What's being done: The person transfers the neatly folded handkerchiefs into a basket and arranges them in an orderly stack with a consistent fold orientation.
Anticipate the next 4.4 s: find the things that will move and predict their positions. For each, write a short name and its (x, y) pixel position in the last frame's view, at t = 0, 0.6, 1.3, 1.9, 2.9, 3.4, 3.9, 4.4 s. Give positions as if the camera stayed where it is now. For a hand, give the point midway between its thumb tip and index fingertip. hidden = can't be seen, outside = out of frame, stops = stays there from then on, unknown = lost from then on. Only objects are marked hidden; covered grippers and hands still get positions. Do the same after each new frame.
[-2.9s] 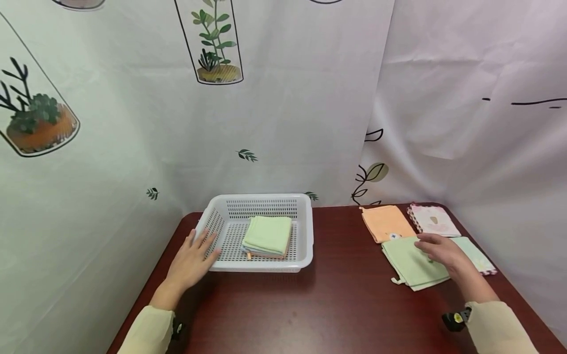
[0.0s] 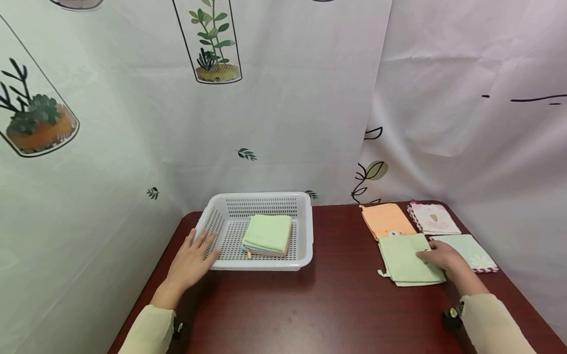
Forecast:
folded light green handkerchief: hidden (413, 260) (412, 253) (408, 250) (395, 240) (392, 239) (387, 237) (380, 235)

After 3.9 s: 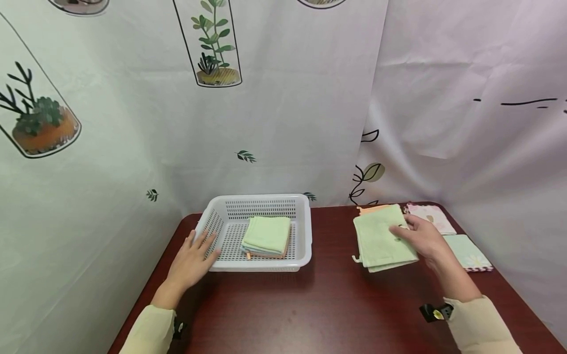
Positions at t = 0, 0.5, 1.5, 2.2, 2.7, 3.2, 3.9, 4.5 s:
folded light green handkerchief: (384, 237) (377, 235) (365, 228) (356, 225) (347, 223) (341, 219) (330, 214) (315, 209)
right hand: (390, 225) (384, 221) (370, 215) (362, 212) (354, 210) (347, 205) (335, 201) (321, 198)

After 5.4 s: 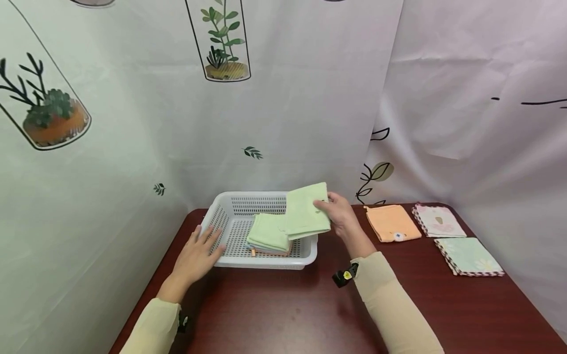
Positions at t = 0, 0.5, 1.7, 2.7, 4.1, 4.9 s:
folded light green handkerchief: (307, 210) (301, 208) (283, 211) (269, 213) (269, 222) (271, 225)
right hand: (313, 199) (306, 198) (288, 201) (274, 205) (277, 216) (287, 201)

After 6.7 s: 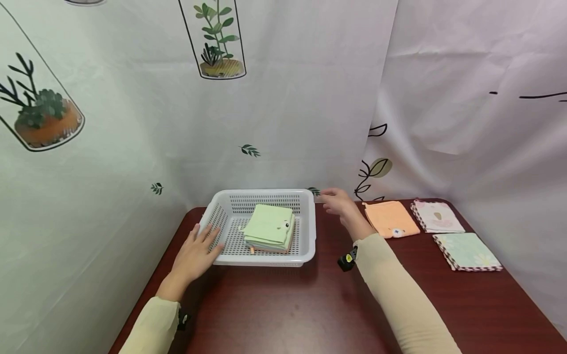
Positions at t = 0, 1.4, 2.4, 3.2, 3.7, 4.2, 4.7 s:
right hand: (318, 196) (342, 201) (362, 202) (374, 204) (381, 204) (388, 206) (398, 209)

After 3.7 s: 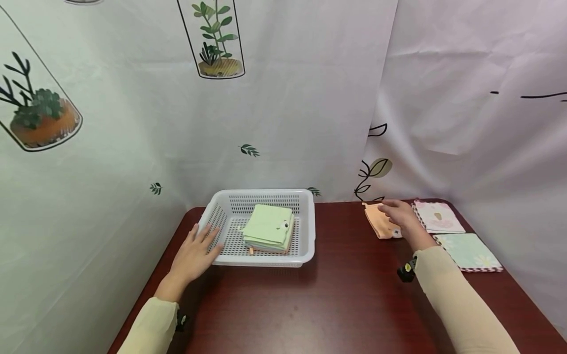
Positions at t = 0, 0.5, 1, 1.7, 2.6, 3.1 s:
right hand: (381, 205) (387, 207) (398, 209) (404, 211) (407, 220) (403, 218)

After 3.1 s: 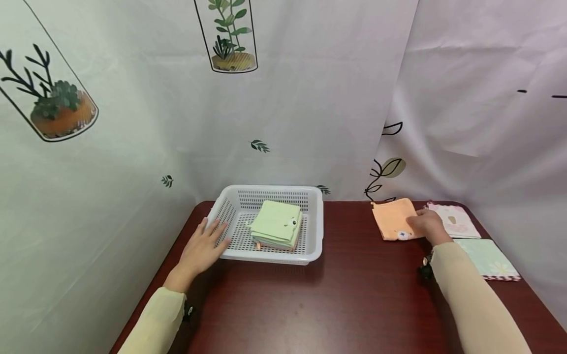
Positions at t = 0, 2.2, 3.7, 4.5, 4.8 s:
folded orange handkerchief: (397, 218) (403, 218) (391, 216) (380, 221) (373, 220)
right hand: (415, 221) (412, 207) (400, 205) (389, 207) (382, 206)

